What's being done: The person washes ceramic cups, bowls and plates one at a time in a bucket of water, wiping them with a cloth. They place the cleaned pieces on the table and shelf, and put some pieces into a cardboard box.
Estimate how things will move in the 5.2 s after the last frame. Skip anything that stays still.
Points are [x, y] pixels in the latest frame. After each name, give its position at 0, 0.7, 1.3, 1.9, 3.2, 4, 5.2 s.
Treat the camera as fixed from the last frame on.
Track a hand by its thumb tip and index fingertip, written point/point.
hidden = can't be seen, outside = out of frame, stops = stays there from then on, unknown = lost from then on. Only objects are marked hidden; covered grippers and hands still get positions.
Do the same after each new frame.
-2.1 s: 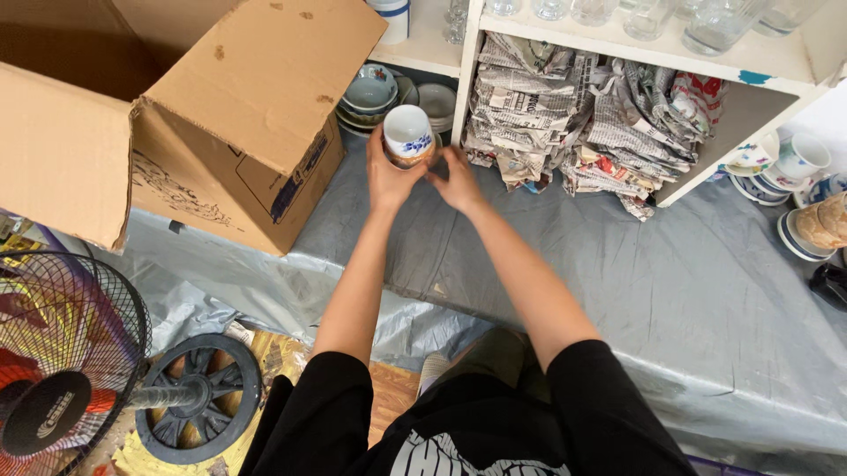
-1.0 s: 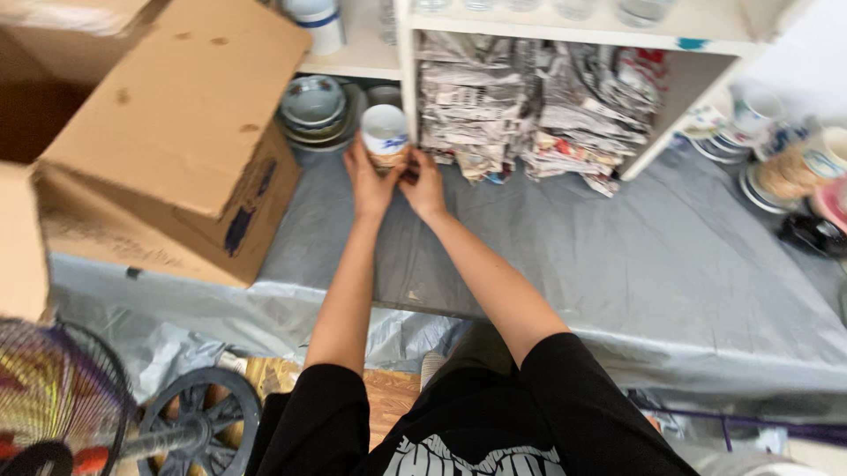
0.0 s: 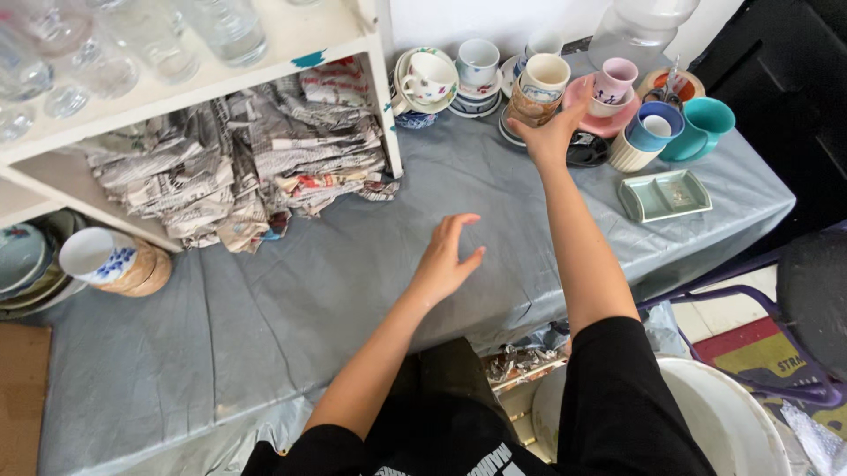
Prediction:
cream cup with blue emblem: [544, 77] [561, 91] [538, 195] [522, 207] [639, 435] [632, 436] [692, 447]
stack of orange patterned cups: [531, 106] [539, 114] [526, 221] [516, 240] [516, 210] stops
left hand: [481, 251]/[473, 219] [497, 234]/[483, 199] [540, 218]/[519, 168] [520, 201]/[513, 175] [638, 414]/[632, 415] [639, 417]/[624, 403] [658, 398]/[649, 406]
right hand: [504, 118]/[592, 69] [514, 126]/[592, 78] [497, 227]/[558, 178] [492, 229]/[549, 181] [598, 427]/[636, 412] [594, 436]/[616, 419] [647, 443]/[697, 443]

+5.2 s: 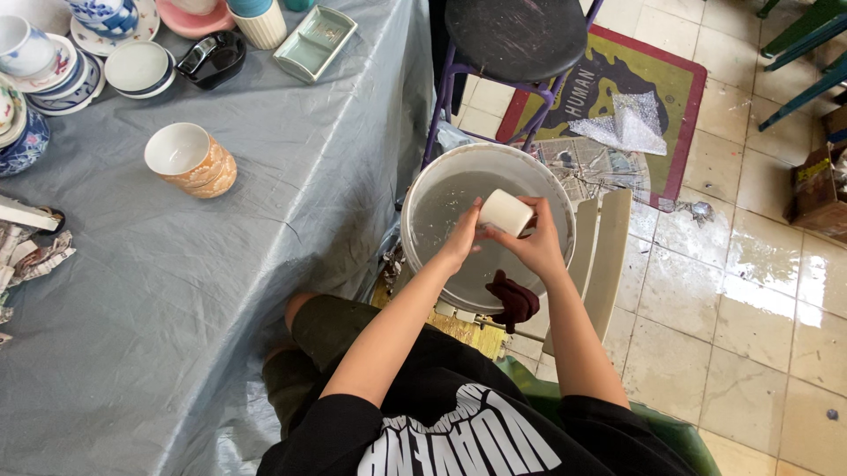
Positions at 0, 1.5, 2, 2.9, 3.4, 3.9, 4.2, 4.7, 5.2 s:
cream cup with blue emblem: [504, 213] [507, 239] [499, 233] [480, 185] [501, 200] [430, 177] [214, 291] outside outside
left hand: [478, 199]/[486, 208] [497, 249]/[519, 234] [500, 250]/[521, 241] [479, 206]/[499, 210] [497, 211]/[514, 219] [454, 194]/[430, 152] [278, 258]/[212, 249] outside outside
right hand: [491, 235]/[517, 205] [499, 254]/[494, 252] [508, 254]/[501, 249] [494, 264]/[507, 234] [527, 243]/[543, 196] [491, 205]/[501, 163] [332, 237]/[311, 196] [188, 340]/[152, 334] [211, 310]/[185, 307]

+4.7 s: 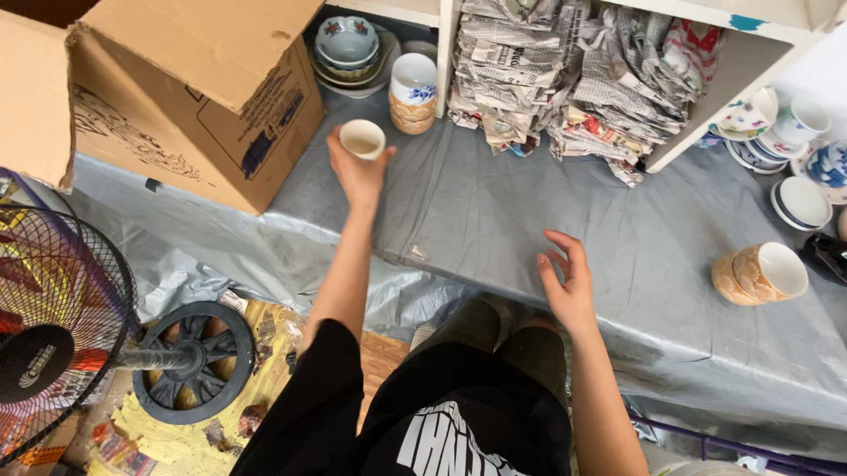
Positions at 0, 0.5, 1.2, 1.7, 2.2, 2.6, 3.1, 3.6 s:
cream cup with blue emblem: [361, 143] [355, 132] [414, 61] [435, 39] [424, 16] outside outside outside
left hand: [397, 146]/[344, 124] [379, 148]/[335, 116] [441, 122]/[385, 69] [376, 80]/[366, 44] [389, 40]/[377, 6] [383, 107]/[370, 70] [378, 100]/[368, 69] [532, 251]/[545, 244]
right hand: [542, 258]/[548, 234] [562, 268]/[565, 249] [436, 129]/[437, 81] [442, 110]/[449, 100] [434, 94]/[442, 88] [375, 42]/[389, 22] [382, 69]/[383, 9] [622, 279]/[638, 270]

